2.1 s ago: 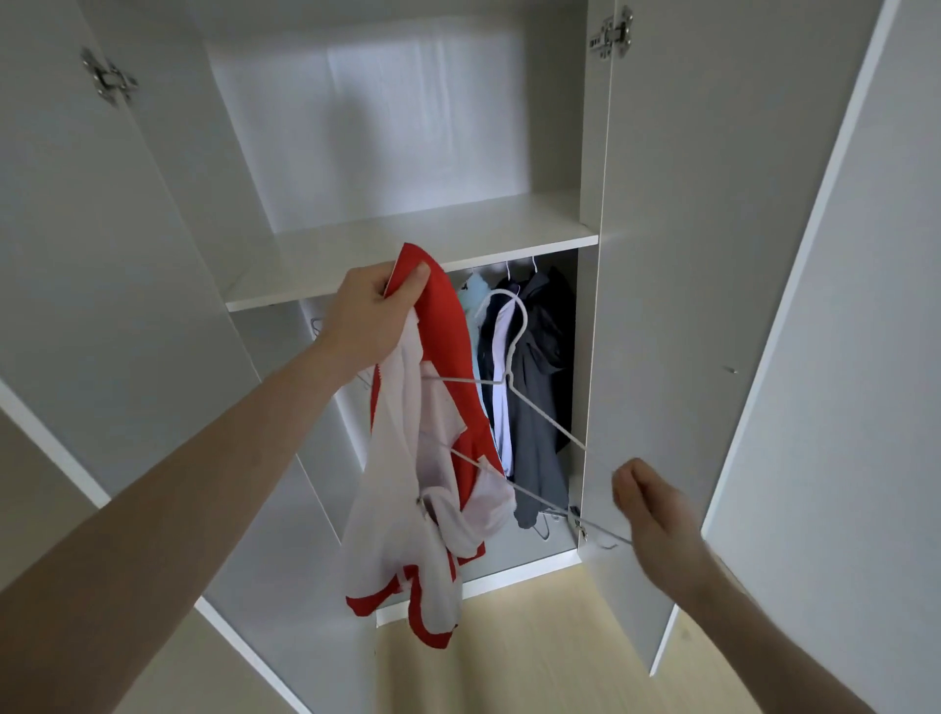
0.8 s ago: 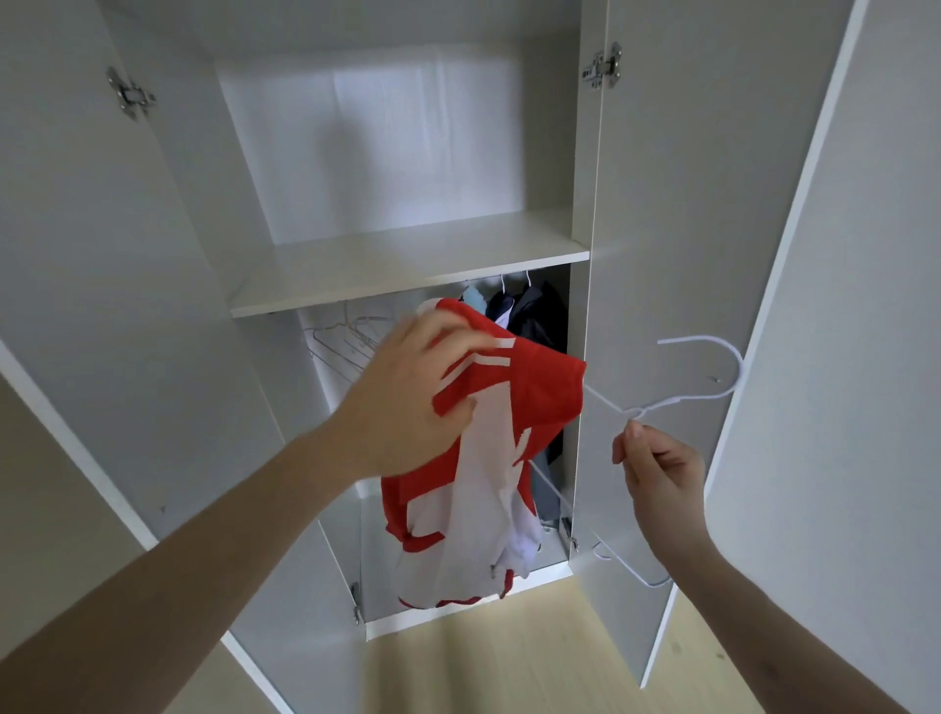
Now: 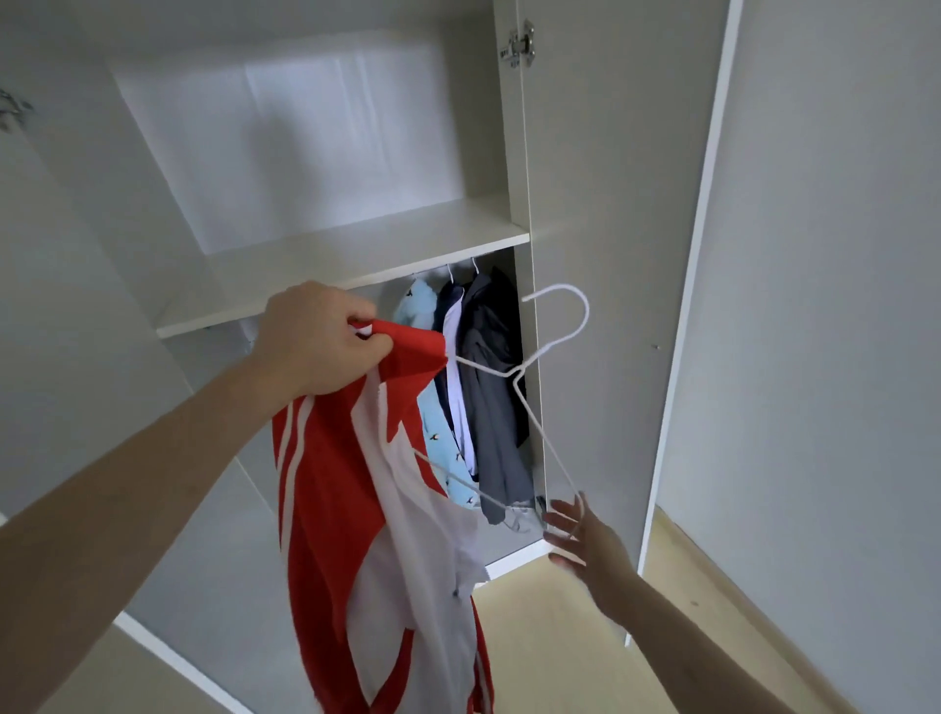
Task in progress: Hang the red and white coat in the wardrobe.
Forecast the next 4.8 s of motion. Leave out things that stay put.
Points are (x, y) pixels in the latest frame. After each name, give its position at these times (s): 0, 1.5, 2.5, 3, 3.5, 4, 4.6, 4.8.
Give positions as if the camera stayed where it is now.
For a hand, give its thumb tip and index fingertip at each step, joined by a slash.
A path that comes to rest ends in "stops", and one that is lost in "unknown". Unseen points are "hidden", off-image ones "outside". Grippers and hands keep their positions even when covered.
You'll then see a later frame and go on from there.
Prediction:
red and white jacket: (379, 515) (405, 501) (428, 504) (445, 506) (435, 499) (434, 536) (435, 527) (440, 507)
white wire hanger: (497, 412) (439, 360) (443, 380) (445, 353) (457, 368) (413, 367) (429, 338) (441, 332)
left hand: (375, 335)/(335, 343) (321, 335)/(284, 365) (313, 386)/(292, 410) (342, 379)/(325, 420) (347, 392)/(330, 422) (403, 382)/(402, 405) (420, 323)/(420, 339) (419, 343)/(425, 318)
right hand: (571, 497)/(545, 512) (571, 396)/(568, 407) (590, 355)/(583, 362) (437, 510)/(429, 510) (528, 398)/(523, 406) (433, 397)/(432, 420) (414, 446)/(422, 414) (430, 382)/(446, 407)

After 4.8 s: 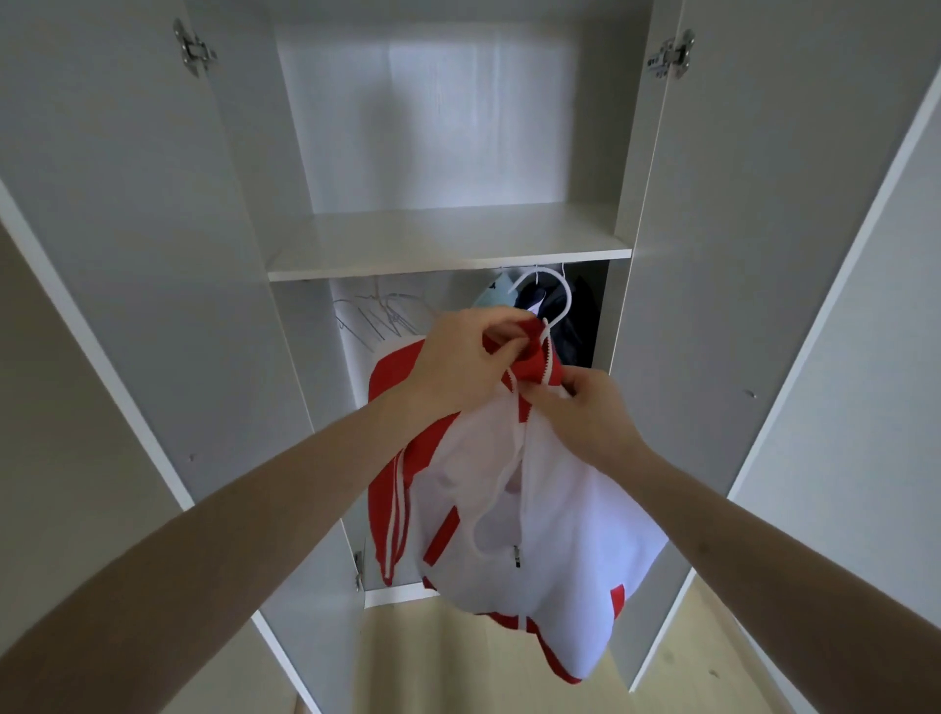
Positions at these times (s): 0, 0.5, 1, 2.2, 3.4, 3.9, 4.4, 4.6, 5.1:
red and white jacket: (507, 501) (522, 476) (518, 488) (525, 506) (518, 548) (512, 554) (507, 538) (519, 548) (533, 554)
white wire hanger: (544, 331) (562, 332) (565, 337) (569, 362) (516, 384) (498, 413) (526, 380) (537, 382) (549, 387)
left hand: (520, 337)/(531, 313) (509, 564)/(507, 558) (499, 528)/(506, 544) (450, 471)/(461, 499) (495, 458)/(471, 434) (489, 446)/(465, 428) (487, 467)/(466, 461) (474, 484)/(459, 485) (454, 561)/(439, 557)
right hand: (522, 377)/(532, 405) (536, 360)/(533, 382) (542, 375)/(539, 396) (548, 400)/(567, 397) (486, 445)/(493, 448) (484, 436)/(491, 469) (503, 431)/(505, 438) (519, 423)/(518, 429) (536, 420)/(534, 426)

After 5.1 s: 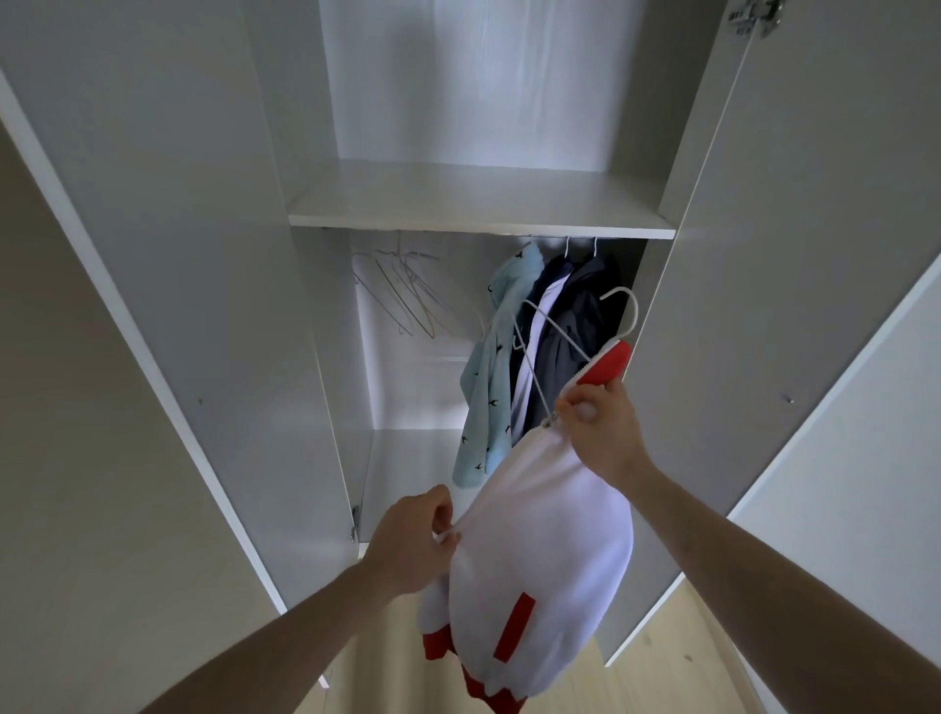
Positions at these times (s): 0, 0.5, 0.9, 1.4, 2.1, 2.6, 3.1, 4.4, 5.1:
red and white jacket: (541, 537) (569, 512) (576, 514) (591, 492) (558, 449) (589, 468) (552, 430) (510, 438) (534, 404)
white wire hanger: (576, 368) (585, 343) (613, 346) (621, 356) (612, 318) (636, 325) (648, 318) (503, 325) (516, 316)
left hand: (458, 534)/(443, 529) (517, 406)/(510, 425) (540, 437)/(530, 452) (459, 346)/(458, 346) (419, 277)/(428, 264) (417, 271)/(454, 290) (568, 263)/(586, 253) (493, 332)/(486, 348) (525, 324)/(500, 338)
right hand: (558, 402)/(556, 407) (584, 381)/(578, 392) (627, 388)/(625, 397) (662, 376)/(654, 362) (630, 338)/(607, 345) (626, 315)/(633, 359) (613, 317)/(592, 329) (574, 377)/(601, 403) (579, 362)/(592, 381)

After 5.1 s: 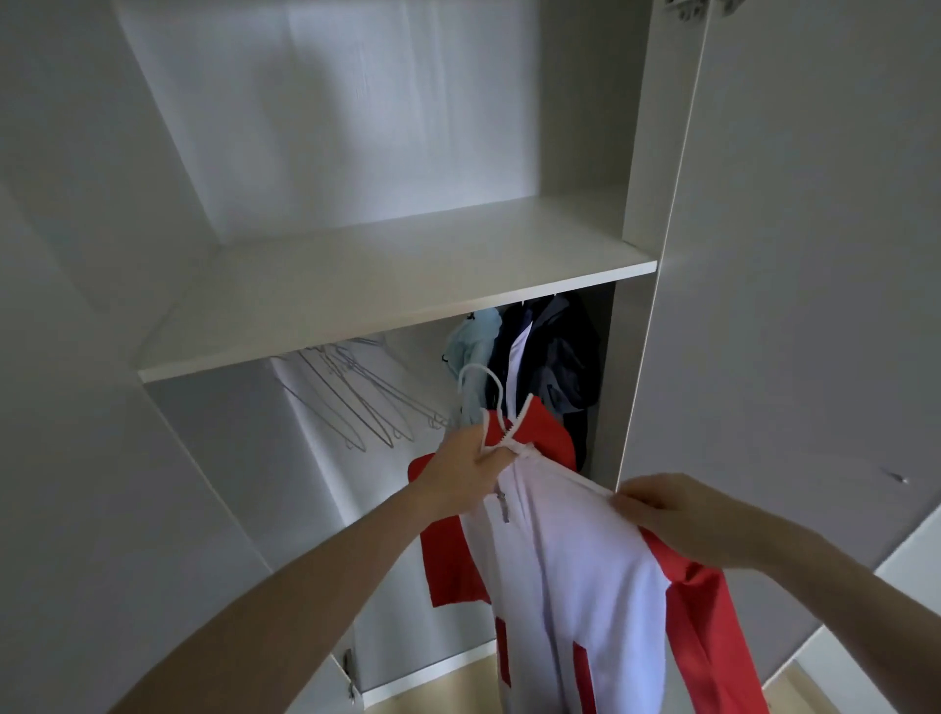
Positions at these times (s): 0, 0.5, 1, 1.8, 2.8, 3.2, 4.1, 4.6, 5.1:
red and white jacket: (566, 574) (551, 506) (519, 507) (512, 478) (403, 427) (434, 427) (425, 423) (429, 427) (435, 413)
white wire hanger: (503, 439) (509, 425) (508, 422) (525, 409) hidden hidden hidden hidden hidden
bunch of empty wire hangers: (357, 390) (357, 390) (357, 390) (351, 378) (323, 388) (329, 392) (339, 389) (342, 387) (346, 396)
left hand: (516, 444)/(488, 472) (479, 435)/(505, 427) (501, 426)/(510, 435) (407, 426)/(398, 424) (370, 436)/(364, 437) (378, 431)/(375, 430) (377, 429)/(376, 429) (376, 413)/(385, 391) (387, 423)/(387, 413)
right hand: (611, 494)/(639, 522) (596, 486)/(612, 515) (573, 503)/(583, 531) (585, 490)/(583, 521) (449, 376)/(452, 394) (467, 363)/(464, 380) (456, 400)/(459, 407) (450, 398)/(457, 394) (476, 434)/(477, 423)

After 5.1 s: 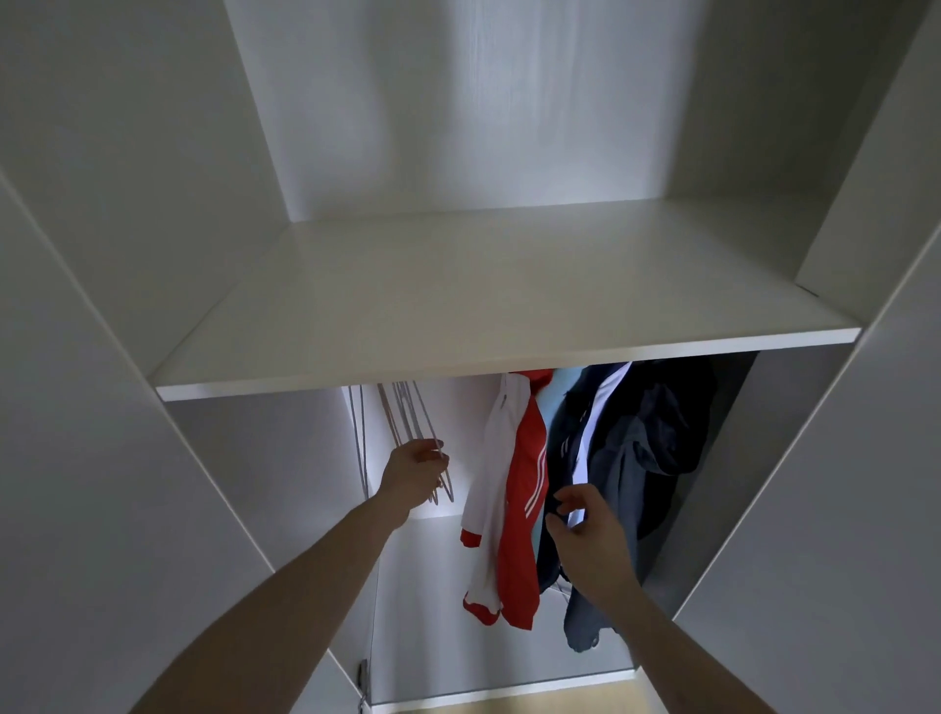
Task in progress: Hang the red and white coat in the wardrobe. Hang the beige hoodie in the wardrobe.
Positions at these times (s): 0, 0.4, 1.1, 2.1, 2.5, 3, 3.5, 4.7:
white wire hanger: (431, 437) (463, 451) (516, 681) hidden hidden hidden hidden hidden
left hand: (442, 466)/(443, 452) (462, 491)/(466, 477) outside unknown
right hand: (552, 513)/(556, 502) (551, 535)/(555, 524) outside unknown

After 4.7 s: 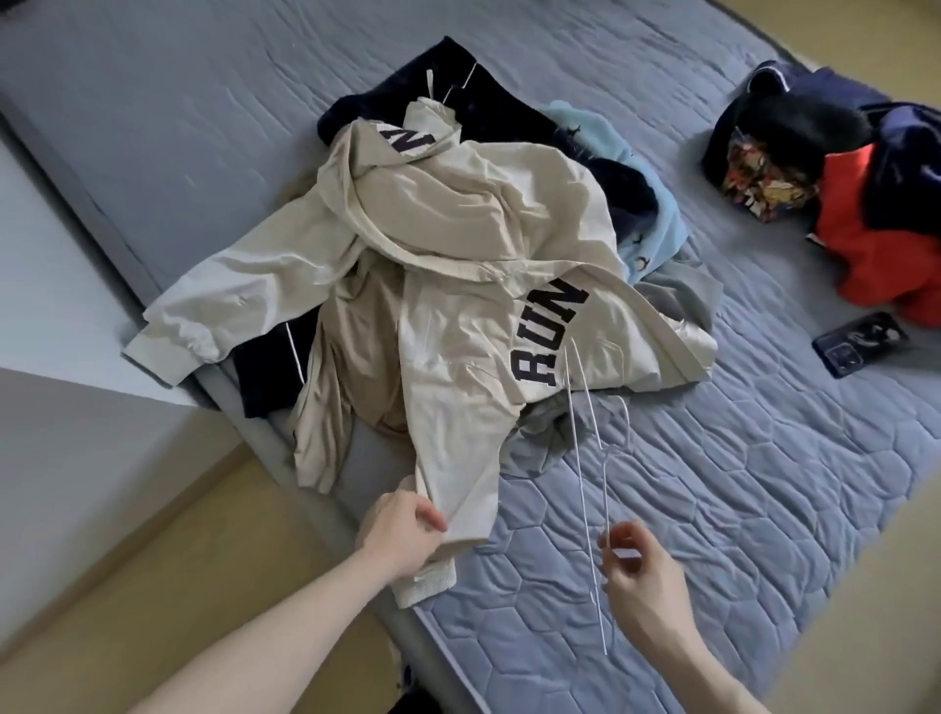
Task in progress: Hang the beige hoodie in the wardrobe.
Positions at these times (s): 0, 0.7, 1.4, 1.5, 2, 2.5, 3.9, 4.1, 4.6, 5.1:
white wire hanger: (593, 486) (558, 474) (601, 491) (630, 521) outside hidden hidden hidden hidden hidden
beige hoodie with lettering: (463, 302) (415, 359) (393, 350) (375, 368) outside hidden outside hidden outside outside
left hand: (433, 541)/(443, 547) (414, 438)/(424, 413) (313, 557)/(342, 548) (263, 627)/(305, 630) unknown
right hand: (607, 552)/(602, 552) (598, 572)/(588, 566) (678, 646)/(665, 643) outside unknown

